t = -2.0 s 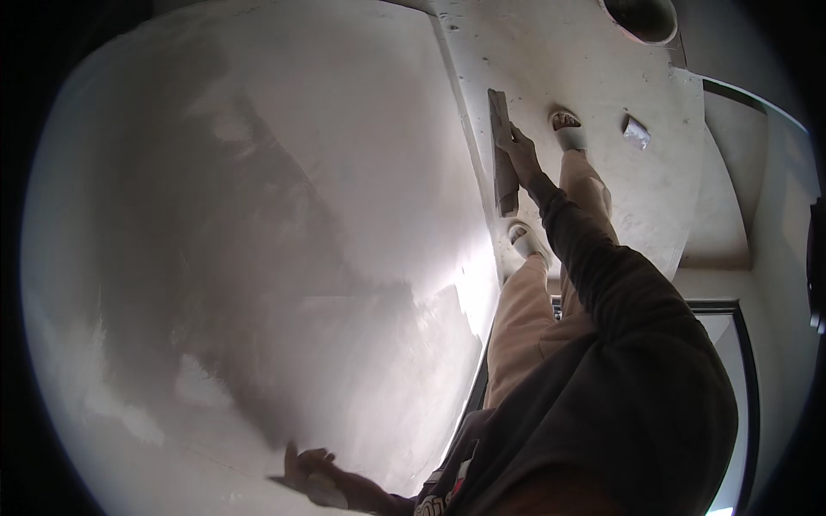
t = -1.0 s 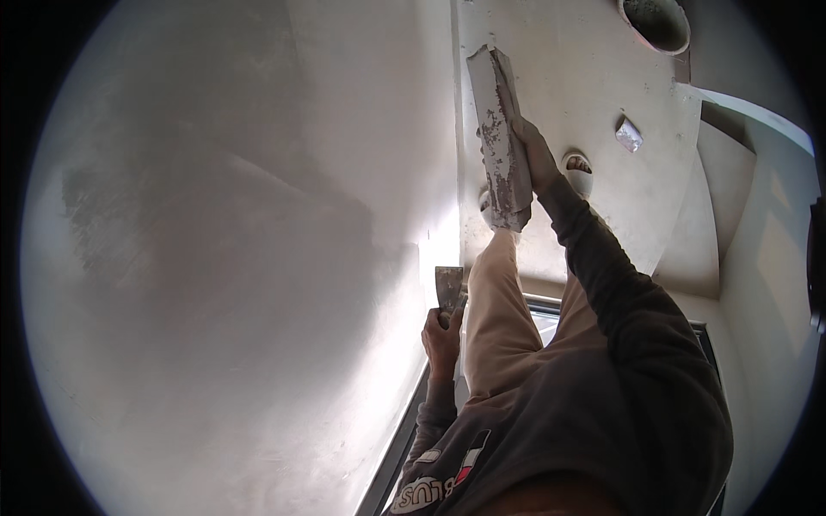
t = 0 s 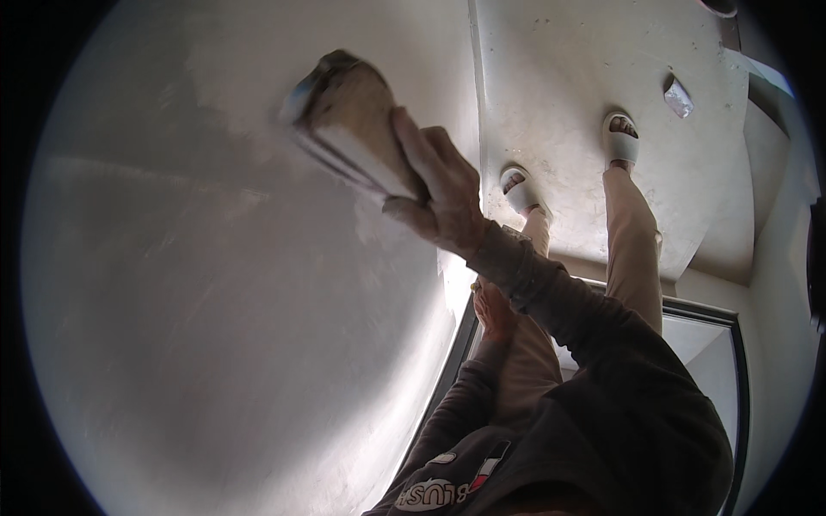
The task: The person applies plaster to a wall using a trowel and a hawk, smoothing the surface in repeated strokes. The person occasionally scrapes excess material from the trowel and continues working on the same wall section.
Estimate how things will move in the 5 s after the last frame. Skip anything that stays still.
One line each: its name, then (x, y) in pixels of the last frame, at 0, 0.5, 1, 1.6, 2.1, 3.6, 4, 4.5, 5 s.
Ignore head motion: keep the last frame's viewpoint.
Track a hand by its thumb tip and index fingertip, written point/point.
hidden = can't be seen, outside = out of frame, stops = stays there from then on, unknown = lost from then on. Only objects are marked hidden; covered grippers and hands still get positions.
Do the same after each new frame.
long sanding block wrapped in maroon sandpaper: (361, 139) (445, 134) (392, 142) (561, 128) (586, 154) (548, 187) (549, 190) (531, 208) (596, 104)
metal putty knife: (508, 235) (489, 254) (515, 228) (484, 239) (538, 195) (468, 144) (459, 152) (444, 153) (442, 2)
left hand: (508, 282)/(499, 276) (501, 273)/(492, 260) (513, 278)/(499, 262) (506, 248)/(494, 251) (563, 229)/(531, 183) (536, 179)/(522, 153) (512, 183)/(506, 168) (478, 201)/(462, 205) (498, 63)/(465, 52)
right hand: (375, 207)/(397, 107) (435, 140)/(462, 94) (397, 187)/(422, 99) (594, 99)/(557, 79) (607, 129)/(580, 112) (568, 197)/(558, 132) (573, 196)/(560, 130) (524, 179)/(536, 108) (563, 71)/outside

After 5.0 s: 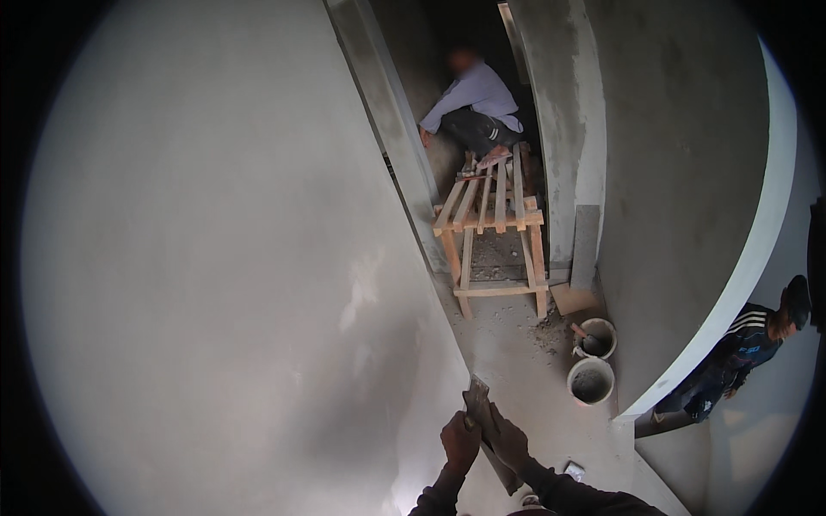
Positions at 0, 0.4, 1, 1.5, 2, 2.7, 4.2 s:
long sanding block wrapped in maroon sandpaper: (492, 435) (477, 443) (489, 445) (501, 436) (501, 425) (497, 421) (469, 435)
metal putty knife: (470, 410) (463, 412) (462, 415) (486, 445) (477, 436) (480, 443) (456, 479)
left hand: (474, 423)/(469, 420) (466, 427)/(461, 424) (471, 431)/(464, 426) (499, 468)/(487, 446) (489, 459)/(478, 436) (486, 466)/(477, 433) (478, 488)/(461, 470)
right hand: (486, 430)/(495, 403) (473, 446)/(493, 415) (484, 440)/(507, 412) (504, 431)/(513, 406) (512, 412)/(501, 404) (512, 413)/(492, 410) (516, 514)/(518, 490)

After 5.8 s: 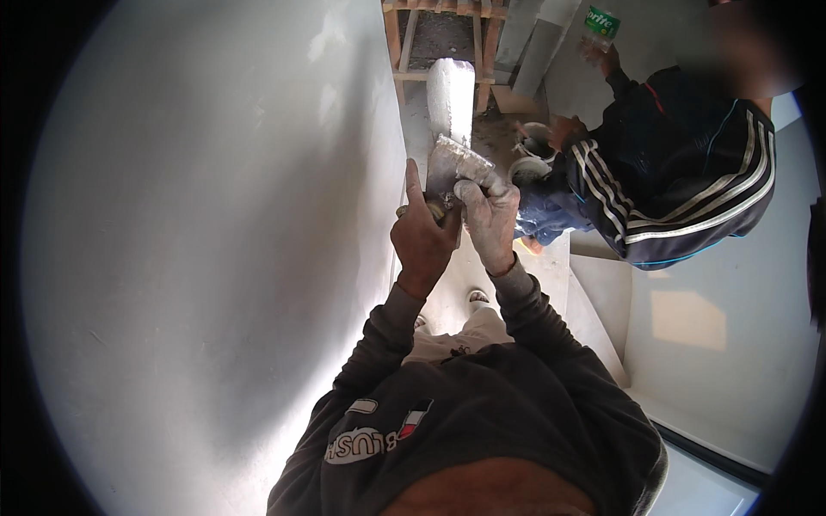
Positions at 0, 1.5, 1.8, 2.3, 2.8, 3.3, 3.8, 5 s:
long sanding block wrapped in maroon sandpaper: (450, 129) (450, 265) (446, 279) (462, 288) (459, 291) (455, 302) (449, 308) (447, 316)
metal putty knife: (445, 178) (504, 213) (507, 230) (498, 276) (492, 283) (496, 275) (482, 294) (475, 291)
left hand: (460, 209)/(406, 165) (445, 277)/(443, 271) (439, 286)/(443, 285) (455, 286)/(456, 292) (454, 289)/(456, 300) (447, 301)/(448, 308) (445, 310)/(446, 318) (446, 315)/(445, 317)
right hand: (461, 185)/(453, 172) (505, 246)/(504, 223) (507, 260)/(500, 223) (511, 291)/(501, 266) (507, 298)/(510, 288) (499, 303)/(487, 279) (496, 311)/(487, 286) (492, 308)/(477, 283)

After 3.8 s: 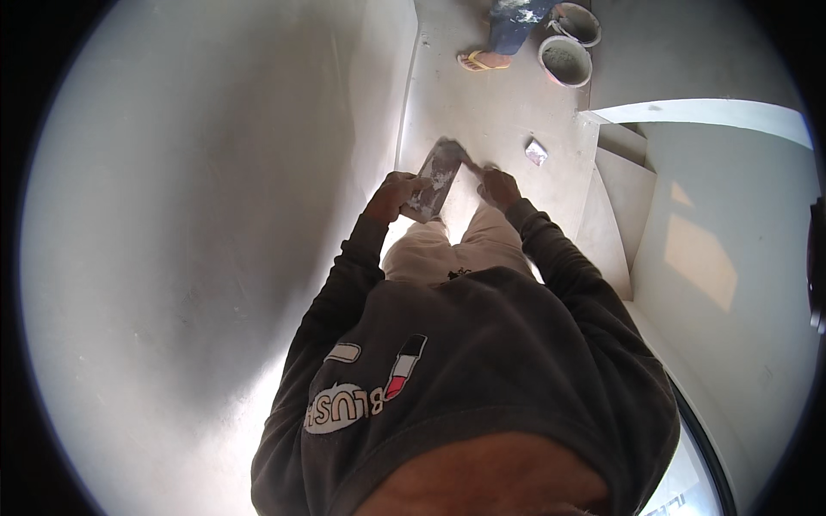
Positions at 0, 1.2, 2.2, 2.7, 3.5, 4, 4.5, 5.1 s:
long sanding block wrapped in maroon sandpaper: (432, 181) (431, 190) (425, 178) (429, 164) (466, 152) (462, 157) (453, 145) (462, 149)
metal putty knife: (467, 161) (459, 157) (471, 141) (462, 145) (467, 116) (493, 108) (521, 142) (498, 163)
left hand: (428, 184)/(429, 192) (429, 190)/(427, 189) (418, 191)/(415, 185) (425, 183)/(420, 171) (455, 154)/(455, 152) (441, 144)/(443, 141) (440, 141)/(435, 139) (454, 141)/(443, 136)
right hand: (483, 181)/(474, 153) (479, 176)/(463, 149) (474, 170)/(473, 141) (451, 165)/(450, 158) (486, 149)/(473, 129) (509, 142)/(502, 113) (513, 183)/(523, 150) (502, 192)/(508, 163)

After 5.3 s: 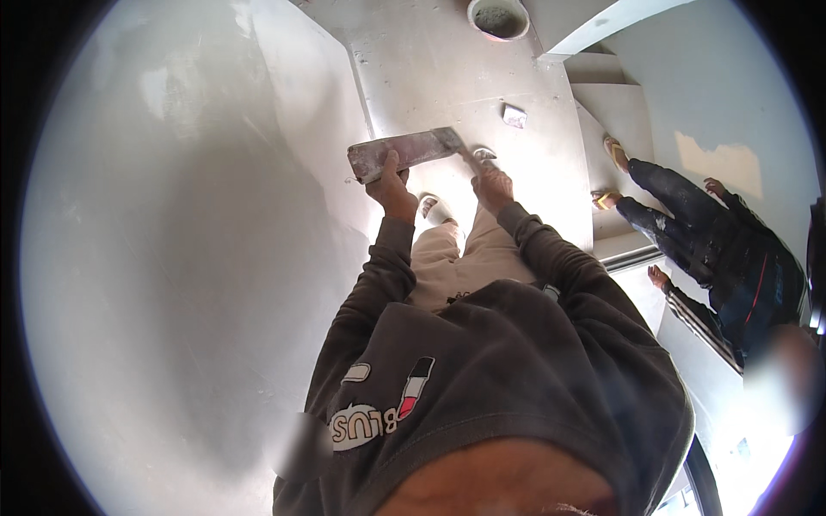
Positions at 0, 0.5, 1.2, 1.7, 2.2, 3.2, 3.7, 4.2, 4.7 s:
long sanding block wrapped in maroon sandpaper: (404, 152) (404, 150) (404, 157) (395, 189) (386, 199) (410, 164) (420, 184) (424, 212) (445, 221)
metal putty knife: (462, 150) (477, 138) (457, 160) (474, 165) (466, 177) (460, 147) (462, 166) (475, 103) (401, 87)
left hand: (387, 151)/(378, 146) (387, 154)/(378, 149) (387, 163)/(380, 153) (371, 197)/(373, 186) (364, 212)/(362, 200) (392, 172)/(386, 159) (403, 182)/(401, 174) (391, 180)/(419, 164) (423, 171)/(454, 175)
right hand: (474, 177)/(467, 144) (484, 174)/(480, 142) (470, 189)/(463, 157) (478, 205)/(471, 177) (480, 207)/(476, 182) (482, 199)/(475, 164) (487, 202)/(484, 167) (476, 170)/(463, 145) (444, 130)/(429, 117)

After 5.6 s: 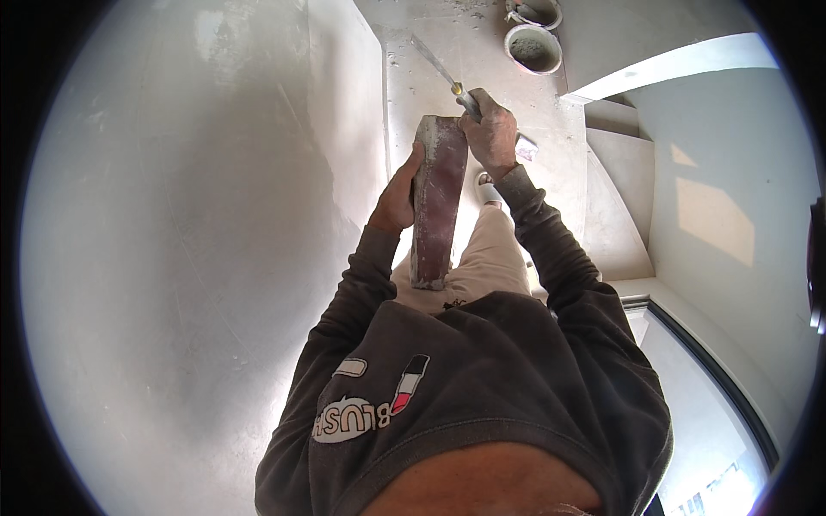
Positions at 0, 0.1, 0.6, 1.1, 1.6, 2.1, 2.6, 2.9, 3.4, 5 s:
long sanding block wrapped in maroon sandpaper: (438, 199) (436, 198) (436, 199) (435, 197) (433, 198) (429, 199) (429, 198) (433, 198) (432, 197) (412, 194)
metal putty knife: (448, 77) (446, 78) (464, 73) (475, 76) (482, 82) (475, 83) (479, 87) (486, 92) (485, 94) (484, 129)
left hand: (413, 145)/(445, 149) (414, 149)/(442, 154) (409, 151)/(440, 158) (407, 146)/(442, 152) (406, 150)/(450, 162) (433, 179)/(446, 185) (433, 193)/(446, 196) (435, 193)/(448, 196) (432, 192)/(450, 200) (400, 173)/(438, 187)
right hand: (465, 115)/(464, 100) (464, 115)/(463, 100) (460, 120)/(458, 105) (463, 120)/(461, 104) (459, 125)/(458, 109) (457, 126)/(455, 110) (461, 127)/(460, 112) (465, 130)/(464, 117) (458, 126)/(461, 117) (476, 175)/(481, 139)

